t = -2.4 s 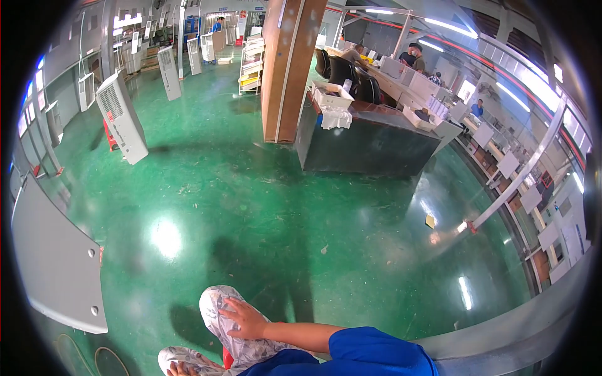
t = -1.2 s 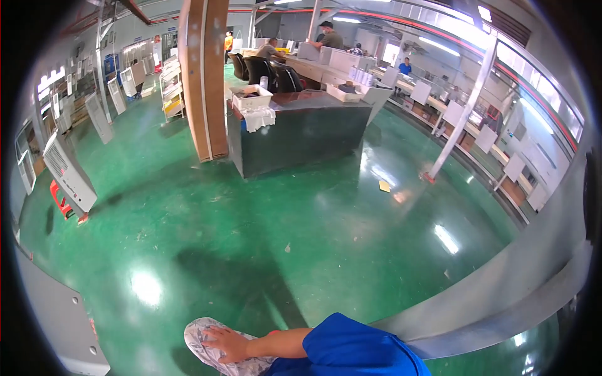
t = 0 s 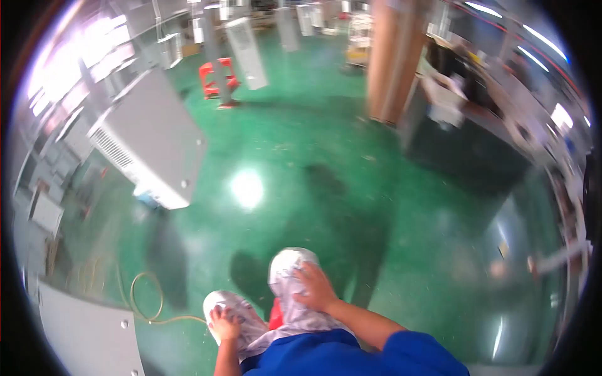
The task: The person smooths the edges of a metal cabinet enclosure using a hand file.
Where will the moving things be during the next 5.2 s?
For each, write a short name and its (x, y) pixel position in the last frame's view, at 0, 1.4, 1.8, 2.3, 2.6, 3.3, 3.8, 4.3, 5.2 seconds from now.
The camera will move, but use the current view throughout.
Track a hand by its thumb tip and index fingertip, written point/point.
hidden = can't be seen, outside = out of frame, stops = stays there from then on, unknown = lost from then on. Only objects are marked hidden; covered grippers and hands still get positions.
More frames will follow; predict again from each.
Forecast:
left hand: (236, 319)/(228, 310) (246, 315)/(237, 306) (246, 316)/(236, 306) (245, 319)/(235, 308) (244, 323)/(234, 313) (241, 340)/(232, 330) (240, 346)/(232, 337) (236, 351)/(228, 342) (233, 355)/(225, 344)
right hand: (295, 295)/(296, 271) (319, 306)/(307, 296) (306, 310)/(297, 301) (304, 307)/(296, 299) (302, 311)/(295, 304) (295, 329)/(289, 320) (293, 342)/(288, 335) (288, 348)/(283, 341) (287, 353)/(282, 347)

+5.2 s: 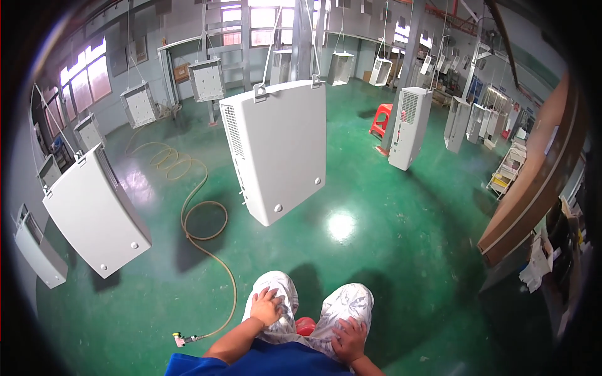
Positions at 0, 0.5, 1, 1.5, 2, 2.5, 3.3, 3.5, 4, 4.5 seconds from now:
left hand: (281, 310)/(282, 299) (280, 310)/(282, 299) (278, 310)/(280, 298) (268, 310)/(267, 297) (265, 312)/(265, 300) (261, 312)/(261, 300) (279, 312)/(280, 300) (278, 312)/(280, 300) (275, 313)/(277, 301) (248, 315)/(247, 304)
right hand: (333, 339)/(334, 331) (333, 339)/(334, 331) (332, 337)/(333, 330) (320, 339)/(320, 331) (317, 343)/(317, 336) (314, 344)/(314, 336) (333, 343)/(334, 336) (333, 343)/(334, 336) (331, 345)/(332, 337) (312, 352)/(315, 345)

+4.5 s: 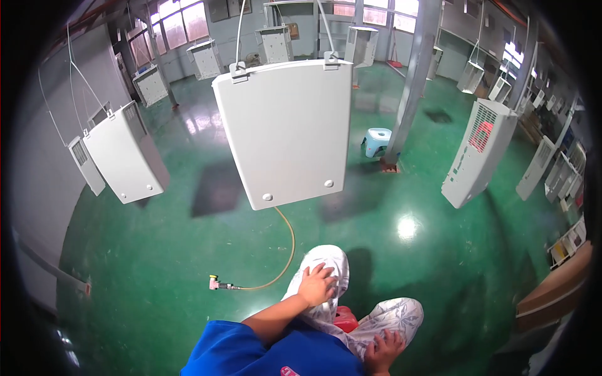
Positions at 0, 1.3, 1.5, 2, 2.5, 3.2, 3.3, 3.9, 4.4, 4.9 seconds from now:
green-handled metal file: hidden (206, 354) (206, 354) (220, 365) (225, 355) (247, 242) (263, 228) (301, 126) (308, 106) (317, 101)
light grey metal cabinet enclosure: (287, 133) (287, 133) (287, 133) (287, 133) (287, 133) (287, 133) (287, 133) (330, 124) (344, 124) (352, 119)
left hand: (332, 291)/(334, 280) (270, 287)/(263, 276) (250, 299)/(241, 296) (243, 368)/(239, 371) (242, 366)/(238, 367) (270, 267)/(261, 265) (278, 259)/(270, 256) (313, 174)/(306, 166) (325, 153)/(322, 156) (333, 146)/(333, 154)
right hand: (371, 344)/(377, 338) (306, 302)/(305, 298) (305, 304)/(305, 302) (309, 293)/(308, 292) (306, 286)/(310, 285) (298, 219)/(293, 221) (326, 202)/(319, 198) (373, 78)/(382, 66) (399, 87)/(404, 81) (407, 90)/(412, 85)

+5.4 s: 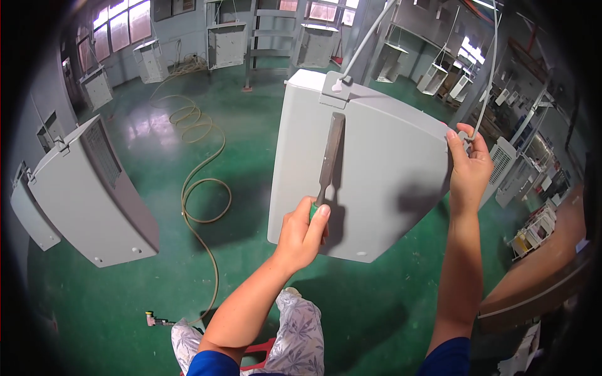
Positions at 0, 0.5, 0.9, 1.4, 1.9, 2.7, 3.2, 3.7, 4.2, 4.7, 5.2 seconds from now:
green-handled metal file: (327, 169) (354, 190) (256, 331) (216, 356) (219, 353) (151, 332) (28, 227) (25, 220) (22, 213) hidden (66, 278)
light grey metal cabinet enclosure: (356, 167) (369, 171) (399, 181) (382, 200) stops
light grey metal cabinet enclosure: (94, 195) (94, 195) (94, 195) (94, 195) (94, 195) (94, 195) (139, 169) (126, 169) (108, 175) (92, 181) (62, 198)
left hand: (324, 207)/(322, 218) (341, 232)/(331, 227) (257, 346)/(249, 344) (217, 368)/(208, 364) (226, 361)/(222, 356) (179, 340)/(178, 340) (83, 230)/(92, 236) unknown
right hand: (450, 133)/(455, 126) (457, 139)/(462, 132) (476, 149)/(487, 140) (237, 343)/(234, 339) (239, 340)/(238, 338) (219, 314)/(218, 318) (101, 119)/(123, 77) (95, 99)/(117, 96) (91, 100)/(111, 101) (82, 107)/(100, 107) (71, 247)/(71, 233)

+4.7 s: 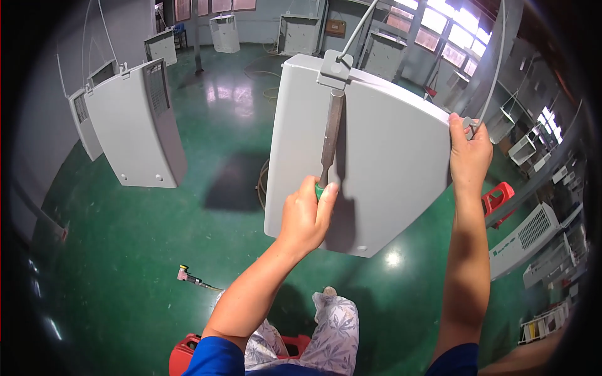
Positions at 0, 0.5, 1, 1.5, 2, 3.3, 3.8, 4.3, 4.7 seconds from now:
green-handled metal file: (328, 149) (295, 259) (291, 304) (201, 281) (211, 289) (212, 284) (201, 282) stops
light grey metal cabinet enclosure: (356, 155) (357, 163) (357, 163) (357, 163) (444, 203) (505, 237) stops
left hand: (330, 190)/(322, 194) (296, 284)/(289, 275) (281, 322)/(274, 312) (208, 298)/(208, 305) (217, 304)/(216, 311) (214, 299)/(213, 305) (204, 297)/(203, 304) stops
right hand: (453, 115)/(458, 127) (366, 226)/(366, 209) (334, 284)/(332, 288) (402, 311)/(410, 296) (446, 190)/(453, 173) unknown

